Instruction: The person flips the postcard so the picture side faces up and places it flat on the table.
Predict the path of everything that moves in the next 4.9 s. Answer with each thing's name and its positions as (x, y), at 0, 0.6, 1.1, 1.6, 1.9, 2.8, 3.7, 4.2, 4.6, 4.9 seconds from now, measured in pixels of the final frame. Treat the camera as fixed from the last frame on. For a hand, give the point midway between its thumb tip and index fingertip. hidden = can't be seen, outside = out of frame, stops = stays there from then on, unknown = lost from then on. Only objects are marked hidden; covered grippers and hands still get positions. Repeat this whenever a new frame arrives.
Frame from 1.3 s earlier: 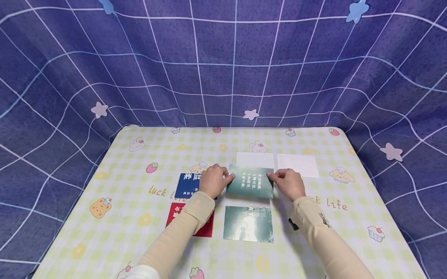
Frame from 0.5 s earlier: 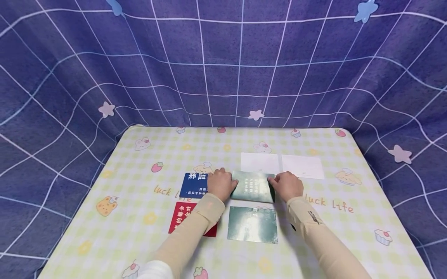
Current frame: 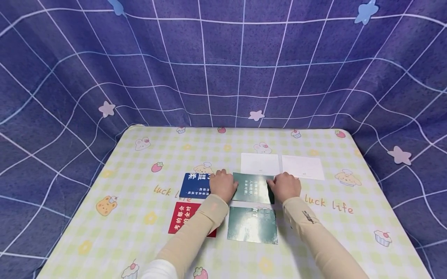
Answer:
left hand: (229, 182) (229, 182) (229, 183) (228, 182) (230, 180) (238, 167) (239, 160) stops
right hand: (267, 184) (267, 182) (266, 182) (267, 184) (268, 184) (272, 170) (270, 160) stops

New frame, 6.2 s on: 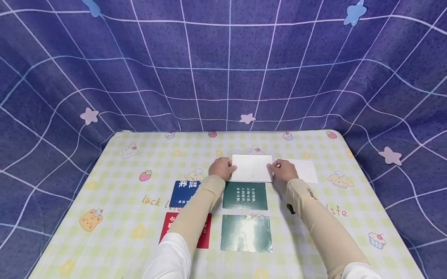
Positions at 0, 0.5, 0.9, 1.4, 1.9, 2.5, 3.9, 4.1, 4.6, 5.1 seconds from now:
red postcard with small text and white back: (252, 168) (253, 164) (252, 163) (251, 166) (252, 169) (251, 174) (249, 175) (249, 175) (240, 173) (224, 168)
left hand: (229, 168) (230, 163) (228, 163) (226, 164) (226, 167) (227, 171) (224, 168) (223, 169) (216, 169) (201, 164)
right hand: (265, 168) (268, 163) (267, 162) (267, 164) (277, 171) (266, 174) (264, 173) (264, 173) (255, 171) (239, 165)

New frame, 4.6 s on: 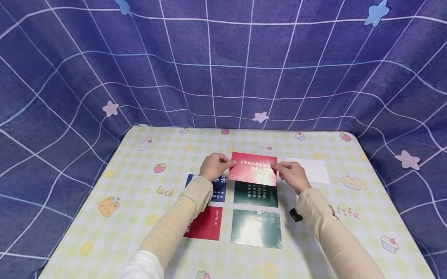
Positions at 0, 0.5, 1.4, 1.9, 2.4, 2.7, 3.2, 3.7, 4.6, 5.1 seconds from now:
red postcard with small text and white back: (253, 169) (238, 164) (218, 157) (214, 159) (213, 162) (213, 162) (213, 164) (215, 164) (211, 163) (211, 163)
left hand: (229, 165) (215, 159) (195, 156) (192, 159) (191, 163) (191, 164) (190, 162) (203, 153) (240, 149) (259, 154)
right hand: (268, 168) (252, 162) (230, 162) (225, 164) (223, 165) (224, 164) (224, 162) (230, 155) (264, 151) (286, 154)

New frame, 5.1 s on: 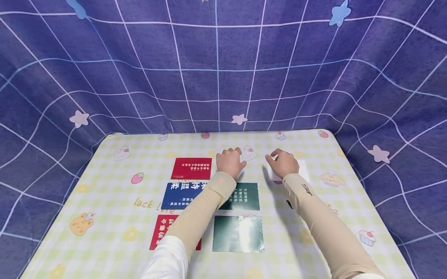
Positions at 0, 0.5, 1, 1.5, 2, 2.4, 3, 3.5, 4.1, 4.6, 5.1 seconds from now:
red postcard with large text and white back: (300, 171) (300, 171) (300, 171) (286, 171) (288, 171) (289, 171) (289, 171) (289, 170) stops
left hand: (238, 157) (252, 163) (263, 167) (266, 167) (267, 168) (266, 169) (267, 168) (267, 170) (266, 167) stops
right hand: (265, 156) (284, 160) (294, 165) (295, 167) (296, 168) (296, 168) (297, 171) stops

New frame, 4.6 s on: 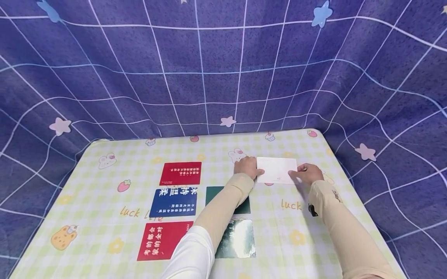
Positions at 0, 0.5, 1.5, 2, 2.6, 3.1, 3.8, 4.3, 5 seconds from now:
red postcard with large text and white back: (277, 170) (276, 170) (258, 167) (244, 170) (228, 176) (228, 177) (231, 171) (233, 173) (231, 165)
left hand: (255, 169) (253, 170) (234, 167) (218, 171) (204, 178) (204, 179) (206, 175) (206, 172) (206, 166)
right hand: (289, 174) (290, 171) (273, 168) (257, 171) (243, 176) (243, 177) (246, 175) (246, 172) (245, 165)

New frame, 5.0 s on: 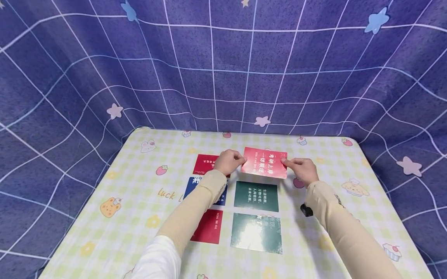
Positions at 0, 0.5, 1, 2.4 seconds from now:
red postcard with large text and white back: (265, 163) (260, 164) (259, 168) (259, 170)

